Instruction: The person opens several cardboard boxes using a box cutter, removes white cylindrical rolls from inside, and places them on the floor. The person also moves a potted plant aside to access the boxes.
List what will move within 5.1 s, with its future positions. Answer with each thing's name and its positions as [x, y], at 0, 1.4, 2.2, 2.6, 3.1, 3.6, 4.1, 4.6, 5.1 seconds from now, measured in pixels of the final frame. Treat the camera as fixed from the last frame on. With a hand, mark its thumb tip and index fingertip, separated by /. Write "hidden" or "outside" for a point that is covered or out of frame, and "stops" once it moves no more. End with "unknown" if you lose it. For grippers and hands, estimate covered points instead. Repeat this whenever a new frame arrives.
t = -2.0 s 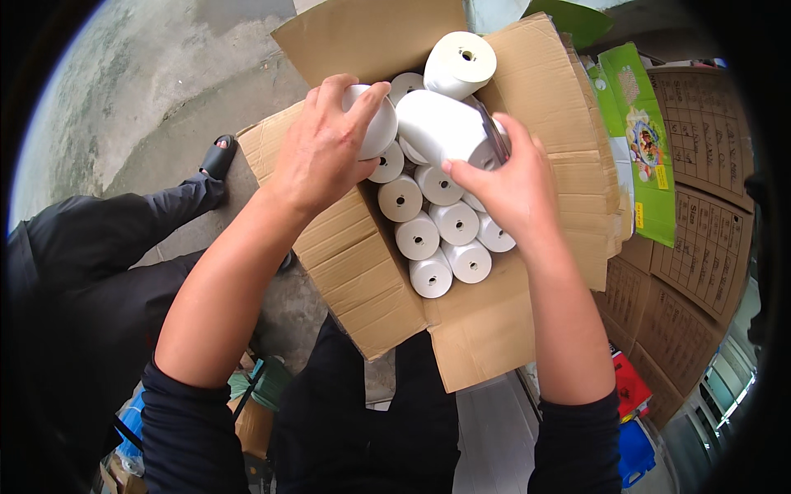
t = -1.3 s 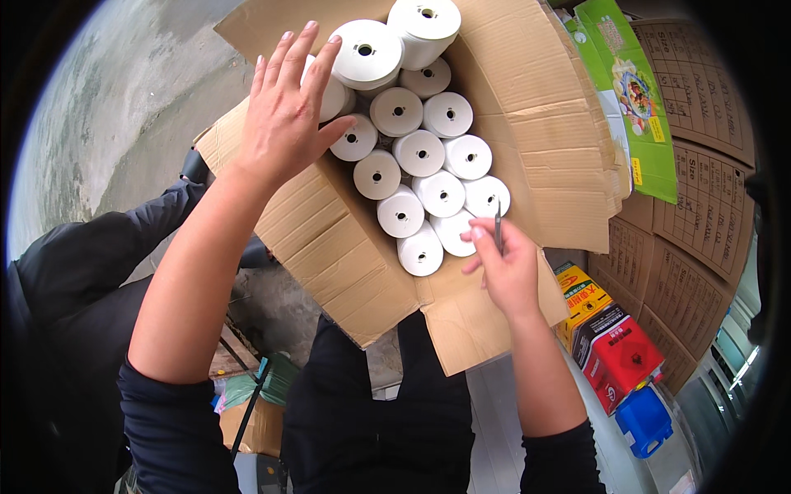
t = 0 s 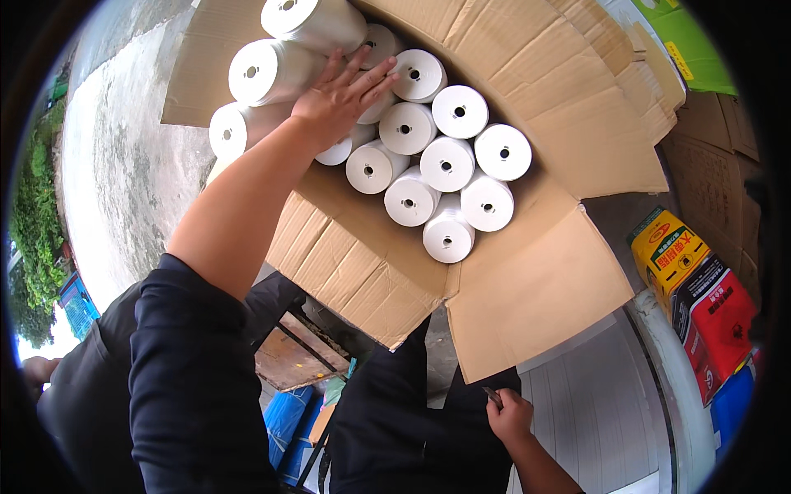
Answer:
box cutter: [493, 396] [471, 389] [626, 304] [475, 110] [408, 102] [578, 144] [472, 166] [542, 176] [628, 295]
white ribbon roll: [245, 130] [245, 130] [245, 130] [248, 129] [322, 150] [339, 164] stops
white ribbon roll: [271, 73] [271, 73] [271, 73] [271, 73] [271, 73] [327, 90] [349, 97] [387, 106] [387, 106]
white ribbon roll: [313, 21] [313, 21] [313, 21] [313, 21] [365, 41] [406, 93] [454, 129] [462, 175] [462, 175]
white cardboard box with handwriting: [402, 167] [402, 167] [402, 167] [402, 167] [402, 167] [402, 167] [402, 167] [369, 155] [404, 138]
left hand: [342, 123]/[387, 76] [383, 185]/[458, 139] [331, 266]/[280, 244] [281, 133]/[213, 104] [364, 141]/[297, 98] [377, 148]/[345, 93] [351, 102]/[313, 83] [254, 237]/[248, 221] [340, 137]/[279, 94]
right hand: [492, 400]/[496, 398] [470, 394]/[477, 395] [610, 302]/[609, 288] [475, 120]/[442, 82] [420, 111]/[398, 68] [539, 141]/[536, 114] [462, 178]/[505, 124] [521, 183]/[527, 178] [620, 270]/[634, 269]

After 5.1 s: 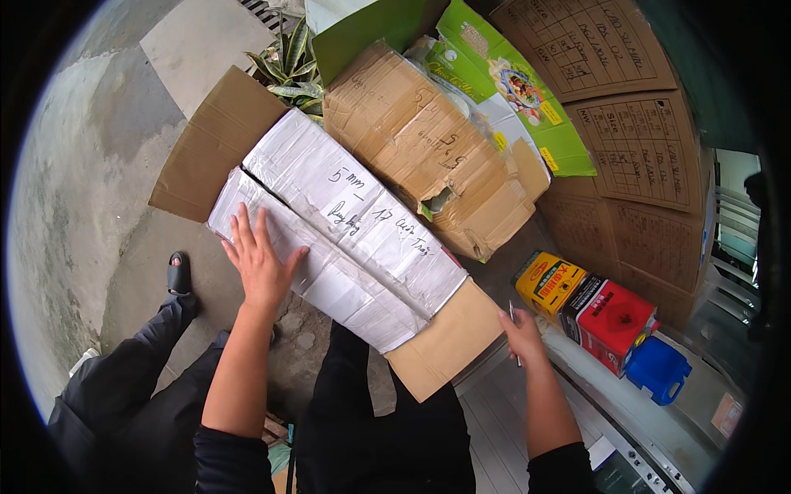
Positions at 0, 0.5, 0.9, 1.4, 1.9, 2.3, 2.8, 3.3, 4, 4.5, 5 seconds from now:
box cutter: [513, 324] [443, 288] [358, 298] [467, 246] [420, 321] [507, 262] [421, 284] hidden hidden hidden [518, 226]
white cardboard box with handwriting: [340, 241] [326, 234] [327, 248] [349, 242] [331, 246] [336, 240] [320, 248] [329, 253] [289, 256] [403, 343] [434, 275]
left hand: [296, 241]/[252, 201] [353, 271]/[357, 246] [318, 360]/[299, 346] [237, 249]/[226, 227] [225, 298]/[194, 289] [356, 310]/[318, 279] [222, 208]/[195, 206] [258, 149]/[230, 166] [210, 138]/[201, 144] [303, 287]/[309, 299] [361, 282]/[364, 290]
right hand: [503, 309]/[515, 306] [416, 285]/[428, 274] [382, 302]/[382, 297] [467, 262]/[471, 236] [420, 325]/[413, 314] [494, 260]/[491, 238] [415, 292]/[434, 286] [437, 290]/[426, 287] [397, 271]/[391, 270] [520, 338]/[514, 343] [516, 229]/[514, 233]

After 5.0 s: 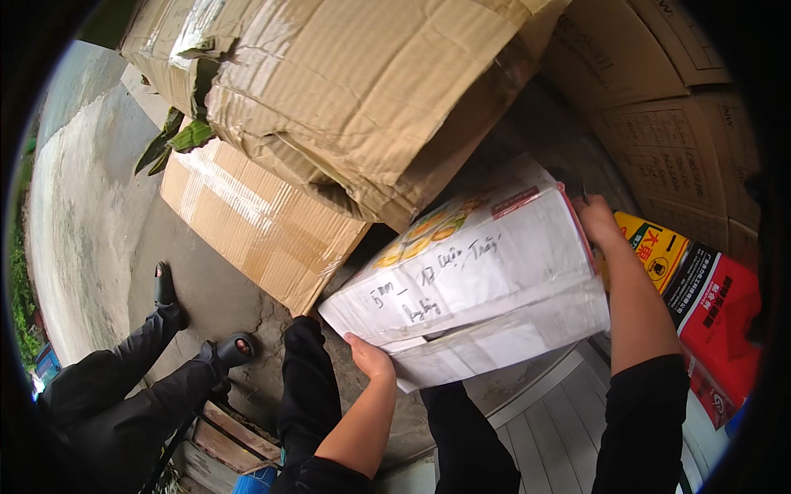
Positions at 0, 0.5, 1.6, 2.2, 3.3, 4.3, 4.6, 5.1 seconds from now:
box cutter: [583, 194] [572, 96] [543, 483] hidden [493, 122] [386, 149] [417, 115] [449, 141]
white cardboard box with handwriting: [467, 282] [497, 188] stops
torn brown cardboard box with green flaps: [346, 93] [338, 68] [325, 393] [485, 338] [519, 351] stops
taped cardboard box with green printed lining: hidden hidden [357, 58] [357, 58] [352, 51] [322, 98] [315, 91] [336, 94]
left hand: [351, 332]/[365, 333] [172, 185]/[165, 188] [119, 399]/[120, 390] outside [387, 90]/[374, 83] [327, 194]/[315, 186] [294, 107]/[290, 105] [282, 78]/[278, 42]
right hand: [581, 200]/[578, 206] [525, 47]/[543, 109] [523, 478]/[544, 455] [651, 307]/[655, 285] [487, 83]/[489, 95] [405, 136]/[398, 129] [434, 119]/[440, 120] [467, 151]/[467, 123]

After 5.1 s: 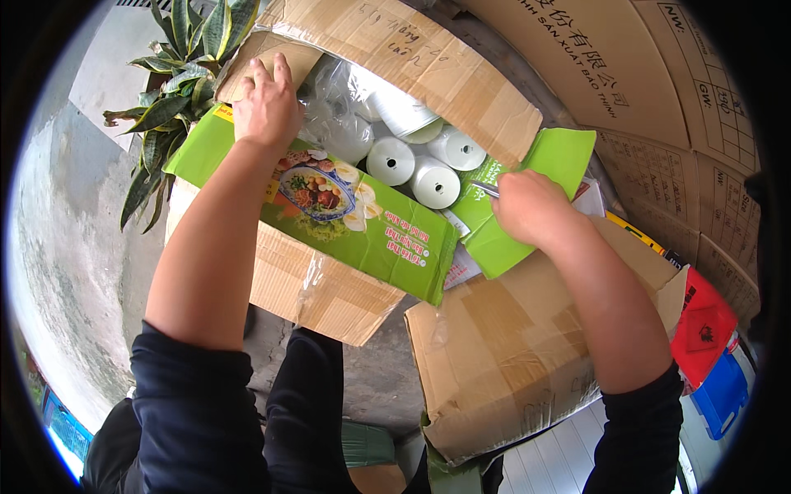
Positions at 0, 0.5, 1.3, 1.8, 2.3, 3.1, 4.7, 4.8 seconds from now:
box cutter: [487, 189] [525, 97] [448, 186] [312, 42] [341, 53] [497, 47] [529, 135] [524, 130]
taped cardboard box with green printed lining: [377, 142] [372, 125] [339, 124] [328, 128] [328, 128] [348, 112] [391, 127] [391, 127]
glossy white ribbon roll: [402, 109] [402, 109] [402, 109] [402, 109] [402, 109] [402, 109] [310, 192] [278, 221]
left hand: [287, 100]/[278, 54] [220, 77]/[220, 69] [258, 109]/[270, 77] [300, 122]/[300, 85] [308, 142]/[303, 97] [190, 71]/[148, 73] [332, 231]/[231, 150] [298, 261]/[198, 193]
right hand: [507, 206]/[502, 167] [522, 119]/[522, 79] [432, 176]/[435, 172] [293, 38]/[310, 50] [327, 49]/[335, 62] [498, 44]/[501, 28] [513, 155]/[532, 121] [513, 147]/[526, 116]

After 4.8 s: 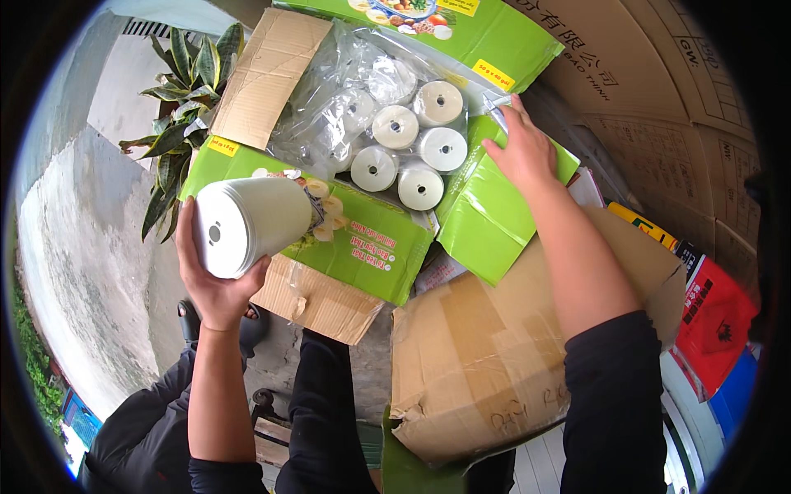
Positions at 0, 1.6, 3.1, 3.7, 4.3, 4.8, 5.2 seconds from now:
box cutter: [501, 121] hidden [512, 244] [506, 245] [578, 201] [427, 20] [301, 22]
taped cardboard box with green printed lining: [383, 142] [383, 142] [383, 142] [383, 142] [370, 128] [335, 122] [333, 120]
glossy white ribbon roll: [252, 221] [244, 275] [256, 258] [323, 250] [488, 195] [377, 68] [357, 61]
left hand: [266, 254]/[187, 201] [257, 135]/[237, 89] [262, 298]/[228, 247] [263, 297]/[294, 257] [290, 123]/[255, 85] [173, 111]/[177, 106] [187, 115]/[190, 107]
right hand: [491, 139]/[502, 106] [391, 163]/[381, 136] [525, 255]/[524, 238] [477, 274]/[481, 246] [536, 206]/[537, 181] [356, 55]/[414, 36] [275, 62]/[303, 49]

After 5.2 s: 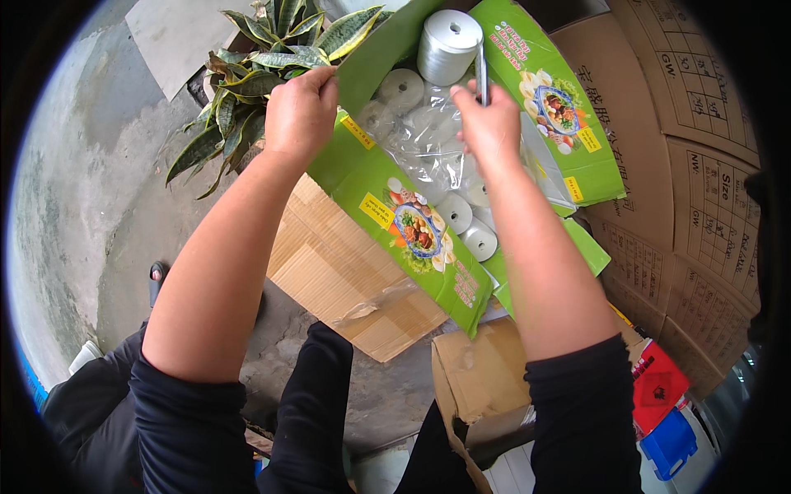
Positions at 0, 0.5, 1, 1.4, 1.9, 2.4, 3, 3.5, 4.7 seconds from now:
box cutter: [482, 74] [602, 341] [602, 408] [599, 432] [588, 431] [533, 435] [553, 464] [550, 468] [622, 392]
torn brown cardboard box with green flaps: [494, 383] [494, 383] [494, 383] [494, 383] [494, 383] [494, 383] [494, 383] [494, 383] [509, 373]
taped cardboard box with green printed lining: [439, 161] [467, 175] stops
left hand: [328, 81]/[327, 73] [465, 135]/[481, 97] [462, 181]/[484, 152] [444, 337]/[449, 322] [405, 454]/[402, 447] [385, 486]/[373, 477] [338, 477]/[327, 465] [404, 487]/[389, 471] [509, 475]/[497, 463]
right hand: [444, 93]/[461, 93] [582, 351]/[582, 332] [595, 411]/[594, 393] [591, 432]/[591, 421] [577, 434]/[578, 428] [530, 446]/[528, 444] [547, 469]/[547, 462] [539, 472]/[537, 473] [614, 392]/[606, 395]

